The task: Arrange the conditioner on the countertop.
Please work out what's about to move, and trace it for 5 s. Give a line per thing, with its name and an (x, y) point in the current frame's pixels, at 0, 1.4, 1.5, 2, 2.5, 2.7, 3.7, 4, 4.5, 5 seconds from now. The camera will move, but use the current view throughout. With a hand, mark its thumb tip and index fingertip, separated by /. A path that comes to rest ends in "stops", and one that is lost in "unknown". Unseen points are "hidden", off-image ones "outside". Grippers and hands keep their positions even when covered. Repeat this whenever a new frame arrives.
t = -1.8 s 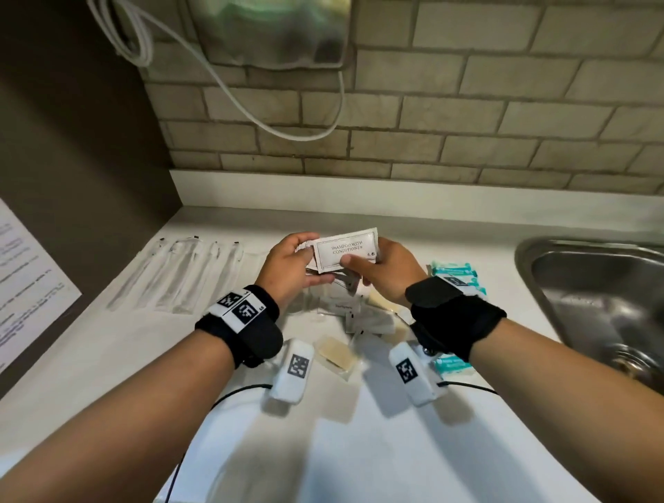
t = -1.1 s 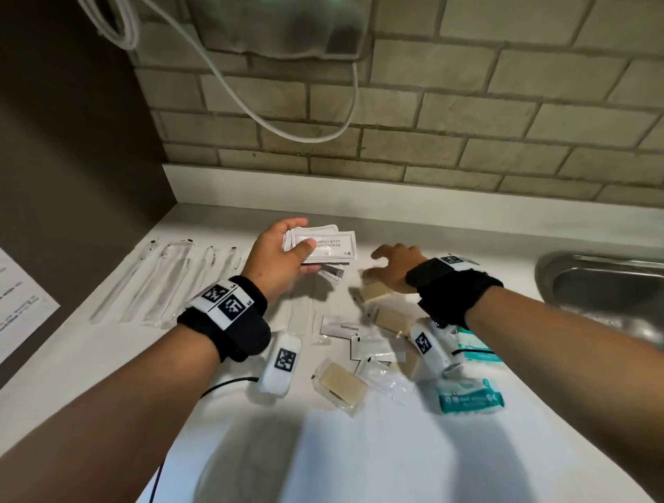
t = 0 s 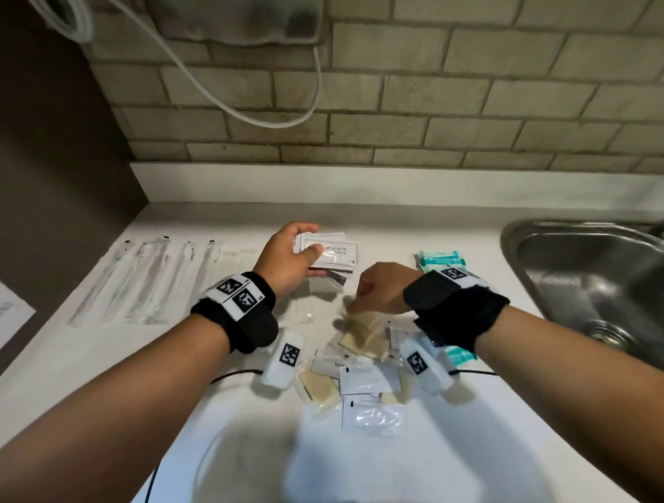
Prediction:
stack of white conditioner sachets: (332, 254) (362, 275) (361, 274) (359, 271) (358, 262) (359, 256) (357, 246) stops
left hand: (318, 246)/(319, 229) (347, 283)/(350, 270) (346, 281)/(346, 270) (344, 278)/(343, 267) (345, 258)/(343, 246) (344, 254)/(339, 239) (347, 238)/(346, 242) (356, 256)/(343, 229) (344, 258)/(345, 242) (348, 255)/(344, 214)
right hand: (344, 309)/(361, 302) (374, 278)/(369, 262) (378, 278)/(371, 262) (369, 278)/(366, 262) (375, 267)/(375, 256) (376, 264)/(382, 254) (374, 246)/(368, 240) (368, 252)/(362, 225) (372, 258)/(369, 242) (368, 260)/(362, 219)

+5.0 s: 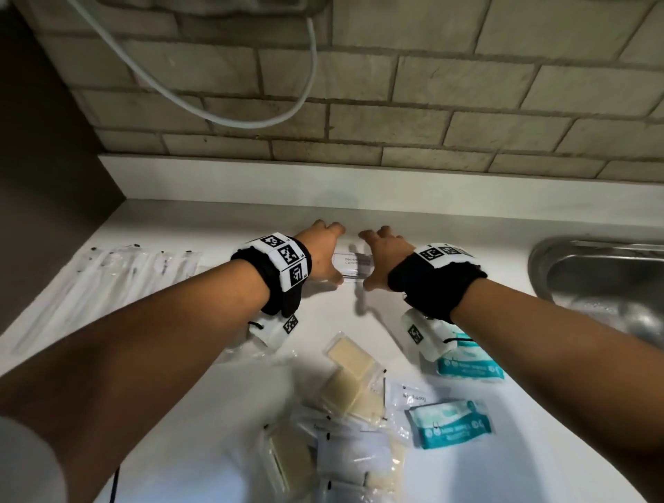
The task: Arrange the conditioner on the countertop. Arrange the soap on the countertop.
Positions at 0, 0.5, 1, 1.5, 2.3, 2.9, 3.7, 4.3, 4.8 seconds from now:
stack of wrapped beige soap bars: (352, 357) (352, 357) (293, 377) (257, 470) (283, 401) (265, 381) (276, 375) (286, 369) (351, 369)
wrapped beige soap bar: (289, 459) (289, 459) (289, 459) (275, 456) hidden hidden hidden hidden hidden
left hand: (342, 282)/(341, 229) (357, 409)/(322, 377) (288, 382)/(276, 380) (260, 478)/(263, 474) (272, 445)/(272, 439) (252, 353)/(265, 376) (256, 383)/(265, 374) (271, 376)/(281, 368) (348, 385)/(361, 364)
right hand: (366, 288)/(362, 235) (350, 367)/(363, 348) (370, 411)/(367, 389) (363, 398)/(369, 401) (306, 407)/(302, 382) (263, 414)/(271, 381) outside/(293, 480) (311, 452)/(307, 424) (344, 400)/(383, 385)

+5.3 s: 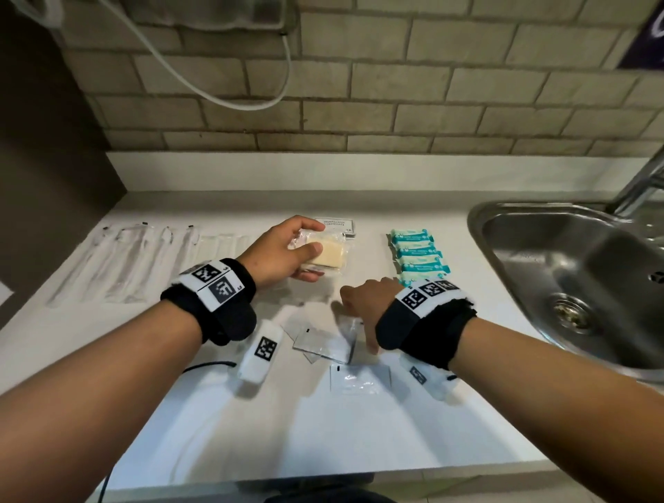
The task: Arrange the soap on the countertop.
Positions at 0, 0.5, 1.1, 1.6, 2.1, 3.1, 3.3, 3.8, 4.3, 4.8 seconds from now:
stack of wrapped beige soap bars: (326, 252) (325, 253) (348, 243) (340, 244) (336, 261) (340, 258) (341, 263) (335, 258) stops
wrapped beige soap bar: (361, 343) (362, 338) (353, 243) hidden hidden hidden hidden hidden hidden hidden
left hand: (319, 247)/(326, 233) (319, 247)/(329, 224) (345, 224)/(349, 225) (339, 254)/(342, 231) (326, 269)/(332, 245) (332, 267)/(332, 255) (342, 274)/(335, 258) (332, 266)/(327, 258) (340, 272)/(330, 258) (328, 271)/(327, 253)
right hand: (373, 341)/(355, 310) (361, 318)/(356, 313) (371, 242)/(370, 229) (357, 260)/(349, 242) (353, 267)/(348, 255) (348, 265)/(345, 254) (344, 271)/(340, 253) (345, 269)/(342, 251) (342, 277)/(338, 258) (346, 267)/(344, 252)

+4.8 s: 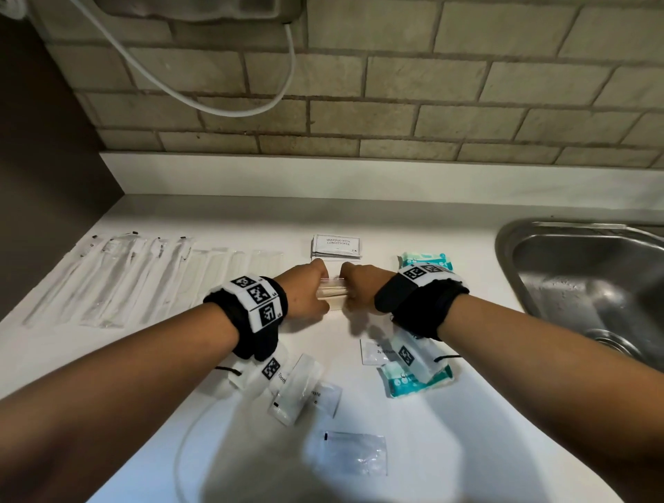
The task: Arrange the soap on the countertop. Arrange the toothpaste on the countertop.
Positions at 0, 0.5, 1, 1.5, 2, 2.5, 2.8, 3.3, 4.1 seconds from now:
stack of wrapped beige soap bars: (332, 294) (334, 289) (331, 277) stops
stack of white toothpaste sachets: (375, 351) (375, 351) (375, 351) (375, 351) (375, 351) (360, 338) (350, 330) (333, 329) (348, 322)
left hand: (324, 306)/(326, 283) (321, 298)/(323, 281) (329, 282)/(314, 269) (324, 272)/(307, 258) (330, 281)/(304, 265) (326, 380)/(298, 364) (323, 393)/(291, 363) (303, 344)/(299, 327) (288, 353)/(304, 326)
right hand: (346, 301)/(346, 281) (344, 299)/(348, 279) (340, 283)/(355, 286) (339, 279)/(355, 288) (350, 311)/(366, 298) (367, 345)/(363, 336) (341, 310)/(341, 295) (342, 303)/(339, 282) (369, 310)/(381, 298)

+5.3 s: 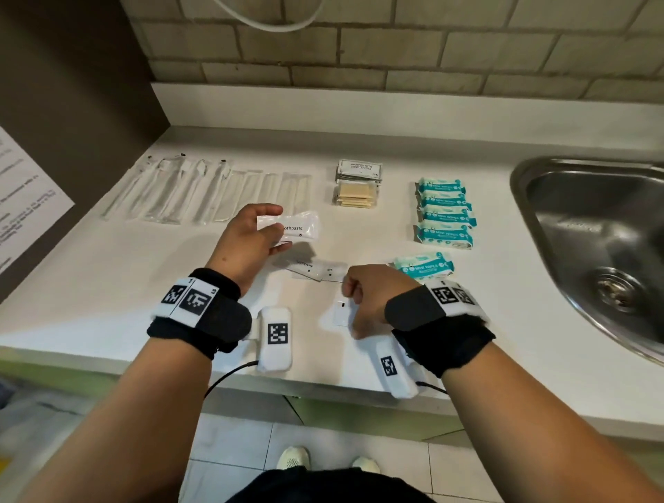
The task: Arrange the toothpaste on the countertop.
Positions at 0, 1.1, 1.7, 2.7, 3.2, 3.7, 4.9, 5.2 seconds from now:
stack of white toothpaste sachets: (289, 226) (282, 230) (282, 230) (286, 208) (273, 201) (312, 232) (342, 269) (344, 268)
white toothpaste sachet: (345, 314) (300, 234) hidden hidden hidden hidden hidden hidden
left hand: (280, 224)/(283, 209) (265, 226)/(279, 213) (268, 227)/(283, 218) (277, 203)/(283, 197) (257, 204)/(265, 176) (298, 228)/(320, 208) (324, 274)/(327, 261) (318, 272)/(333, 261)
right hand: (357, 331)/(346, 299) (294, 253)/(294, 220) (269, 196)/(274, 184) (298, 207)/(303, 196) (306, 269)/(313, 257) (323, 261)/(329, 230) (351, 284)/(356, 264) (352, 284)/(364, 250)

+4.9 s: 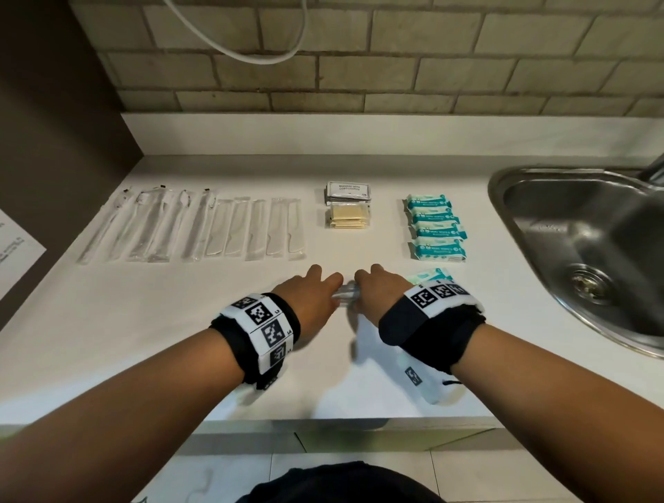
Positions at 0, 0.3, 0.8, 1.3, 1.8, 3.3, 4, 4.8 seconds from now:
stack of white toothpaste sachets: (348, 294) (350, 292) (345, 294) (345, 292) (348, 291) (352, 244) stops
left hand: (331, 301)/(332, 287) (324, 299)/(337, 286) (327, 298)/(336, 294) (324, 288)/(323, 286) (328, 286)/(331, 288) (344, 252)/(344, 233) (345, 220)/(339, 203) (344, 230)/(331, 212)
right hand: (358, 308)/(360, 286) (360, 309)/(368, 273) (360, 292)/(356, 276) (363, 293)/(356, 285) (370, 286)/(357, 279) (369, 254)/(360, 242) (363, 216)/(363, 200) (359, 228)/(358, 212)

